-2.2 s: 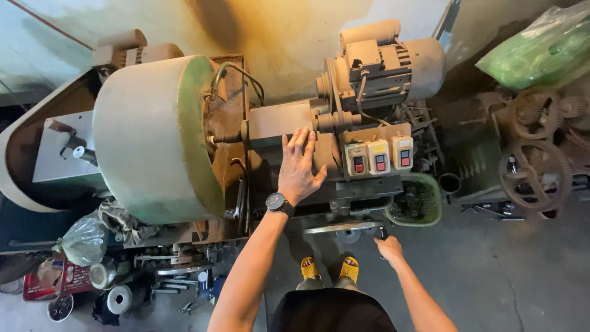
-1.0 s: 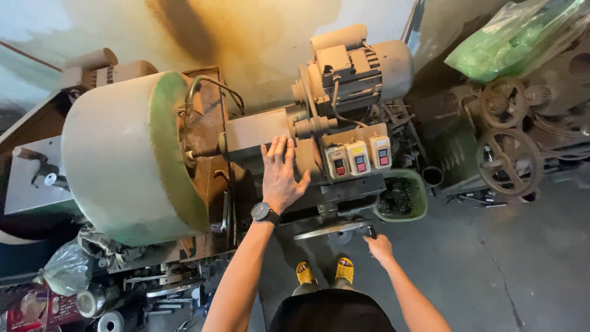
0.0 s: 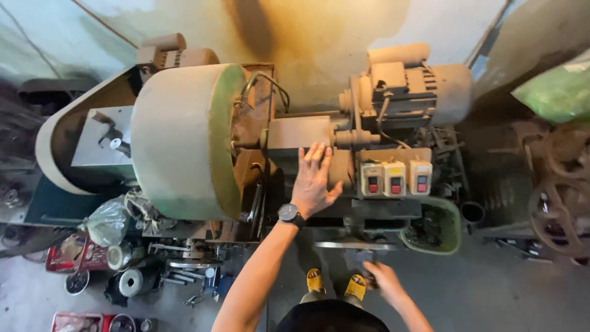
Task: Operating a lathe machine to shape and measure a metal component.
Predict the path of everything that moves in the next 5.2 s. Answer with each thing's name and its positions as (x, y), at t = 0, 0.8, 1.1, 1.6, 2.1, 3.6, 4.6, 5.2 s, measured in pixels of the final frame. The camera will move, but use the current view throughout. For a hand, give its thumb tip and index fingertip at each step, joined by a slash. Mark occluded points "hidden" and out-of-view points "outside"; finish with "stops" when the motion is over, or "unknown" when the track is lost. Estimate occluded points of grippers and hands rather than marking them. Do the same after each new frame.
green-grey curved chuck guard: (186, 143) (186, 143) (186, 143) (186, 143) (186, 143) (186, 143) (186, 143) (164, 124)
spoked handwheel with crank handle: (356, 245) (355, 239) (378, 241) (378, 241) (378, 241) (343, 265) (349, 245) (328, 247)
sliding grinding spindle carriage with motor and switches: (336, 138) (348, 131) (348, 131) (348, 131) (348, 131) (336, 159) (404, 135) (358, 141)
left hand: (340, 183)/(327, 147) (356, 190)/(349, 159) (379, 219)/(382, 186) (376, 209)/(382, 180) (379, 219)/(379, 183) (358, 182)/(343, 150) (197, 225)/(165, 213) (138, 193)/(87, 165)
right hand: (365, 262)/(365, 269) (401, 242)/(407, 236) (400, 210)/(413, 190) (397, 214)/(407, 184) (400, 212)/(411, 186) (359, 262)/(361, 259) (392, 262)/(394, 260) (220, 251)/(220, 248)

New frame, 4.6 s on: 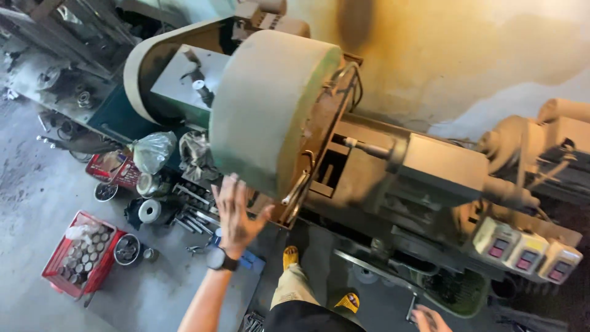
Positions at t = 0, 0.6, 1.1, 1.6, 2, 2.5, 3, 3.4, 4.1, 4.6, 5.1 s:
green-grey curved chuck guard: (270, 113) (264, 93) (303, 71) (340, 51) stops
sliding grinding spindle carriage with motor and switches: (489, 187) (410, 208) stops
small cylindrical metal plug gauge: (202, 90) (202, 90) (204, 94) (207, 97) (209, 100) (268, 176) (298, 163) (307, 145) (307, 132) stops
round steel lathe chuck: (275, 130) (275, 130) (275, 130) (275, 130) (275, 130) (275, 130) (268, 131) (260, 136) stops
left hand: (266, 206)/(246, 185) (227, 155)/(199, 114) unknown
right hand: (419, 307)/(420, 305) (273, 237)/(272, 232) (297, 196)/(296, 193) (312, 204)/(309, 202) (291, 209)/(297, 198) (264, 190)/(278, 173) (296, 176)/(301, 166) (303, 156)/(306, 150) (298, 146)/(307, 137) (298, 145)/(305, 136) (295, 147)/(303, 140)

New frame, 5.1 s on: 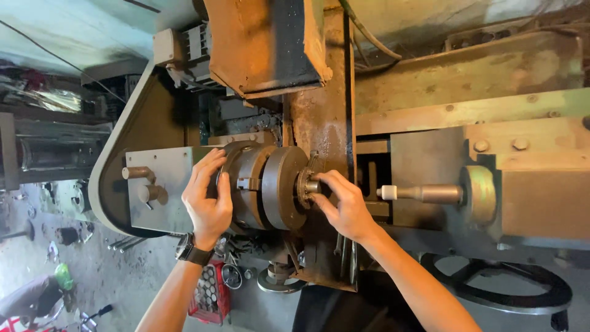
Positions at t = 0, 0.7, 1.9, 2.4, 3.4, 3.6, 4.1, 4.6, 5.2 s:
small cylindrical metal plug gauge: (312, 186) (310, 198) stops
round steel lathe chuck: (265, 187) (262, 196) (255, 192) (263, 186) (257, 186) (259, 185) (255, 224) (247, 201) (244, 217)
bent metal hook bar: (348, 256) (348, 256) (348, 256) (348, 256) (348, 256) (348, 256) (337, 222) (352, 233) (355, 236)
left hand: (220, 174)/(221, 160) (315, 248)/(314, 194) (314, 239)/(311, 195) (317, 246)/(320, 204) (317, 232)/(313, 200) (318, 231)/(313, 202) (263, 226)/(254, 205) (218, 174)/(204, 162) (215, 185)/(199, 169)
right hand: (313, 196)/(316, 177) (316, 143)/(292, 147) (308, 136)/(286, 149) (310, 134)/(288, 155) (310, 133)/(294, 163) (313, 135)/(299, 162) (340, 213)/(340, 206) (353, 279)/(369, 261) (360, 265)/(371, 263)

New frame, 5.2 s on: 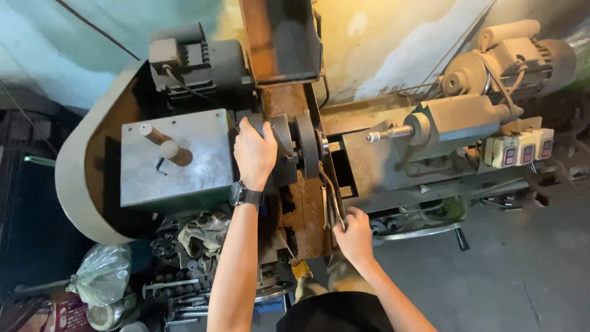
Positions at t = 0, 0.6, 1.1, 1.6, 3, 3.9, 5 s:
green-grey curved chuck guard: (281, 41) (281, 41) (281, 41) (281, 41) (281, 41) (281, 41) (263, 128)
small cylindrical metal plug gauge: (324, 146) hidden hidden hidden (336, 105) hidden (207, 174)
bent metal hook bar: (336, 198) (319, 222) (309, 202) (308, 203) (335, 200) (344, 210) (344, 210)
left hand: (266, 122)/(244, 119) (329, 131)/(327, 123) (320, 145)/(321, 138) (322, 144)/(321, 141) (341, 106)/(335, 98) (239, 111)/(195, 87) (289, 194)/(266, 150)
right hand: (340, 225)/(347, 221) (342, 246)/(322, 245) (315, 214)/(305, 207) (311, 215)/(303, 210) (344, 230)/(346, 217) (346, 217)/(341, 213) (358, 209)/(354, 205)

